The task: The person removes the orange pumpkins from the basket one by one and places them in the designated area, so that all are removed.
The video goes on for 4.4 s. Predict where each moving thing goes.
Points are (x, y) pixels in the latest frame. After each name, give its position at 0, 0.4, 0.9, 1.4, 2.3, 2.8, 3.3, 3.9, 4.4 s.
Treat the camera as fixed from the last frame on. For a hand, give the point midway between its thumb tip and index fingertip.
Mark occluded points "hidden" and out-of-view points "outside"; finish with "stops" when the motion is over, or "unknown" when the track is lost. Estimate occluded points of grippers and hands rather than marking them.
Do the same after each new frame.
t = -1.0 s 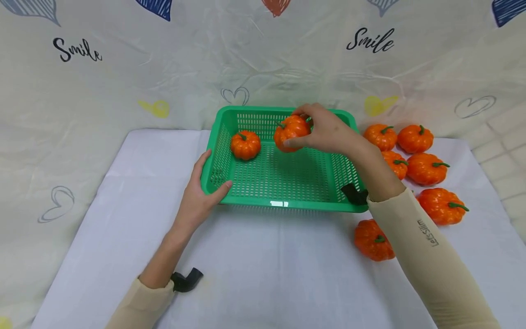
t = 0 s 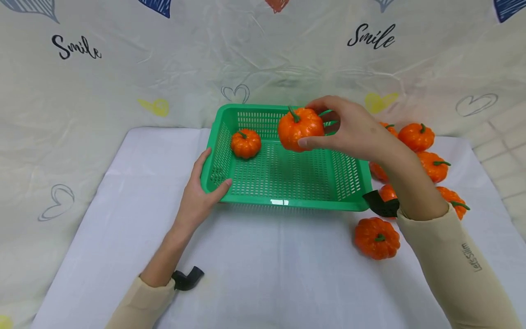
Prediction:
small orange pumpkin: (301, 130) (317, 143) (335, 164) (341, 185) (343, 228) (337, 239) (330, 243) (325, 239) (325, 239)
right hand: (309, 125) (328, 139) (349, 163) (357, 185) (359, 223) (353, 236) (341, 243) (335, 241) (340, 236)

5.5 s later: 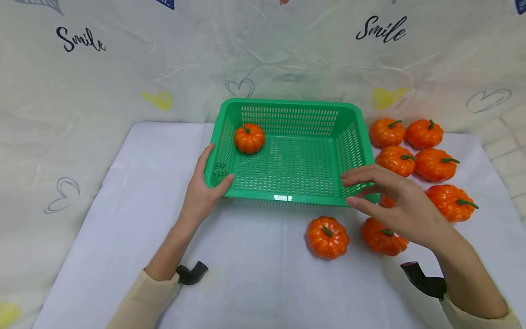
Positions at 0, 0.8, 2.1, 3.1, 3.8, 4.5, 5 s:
small orange pumpkin: (249, 139) (249, 139) (249, 139) (249, 139) (249, 139) (248, 138) (253, 153)
right hand: (354, 195) (332, 149) (298, 115) (269, 122) (259, 131) (253, 139) (260, 154)

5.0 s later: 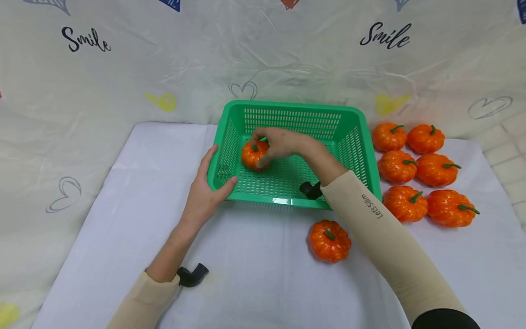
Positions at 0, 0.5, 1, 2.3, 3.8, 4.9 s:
small orange pumpkin: (256, 155) (262, 161) (266, 151) (283, 134) (283, 192) (278, 234)
right hand: (263, 156) (269, 162) (271, 149) (289, 129) (288, 193) (282, 236)

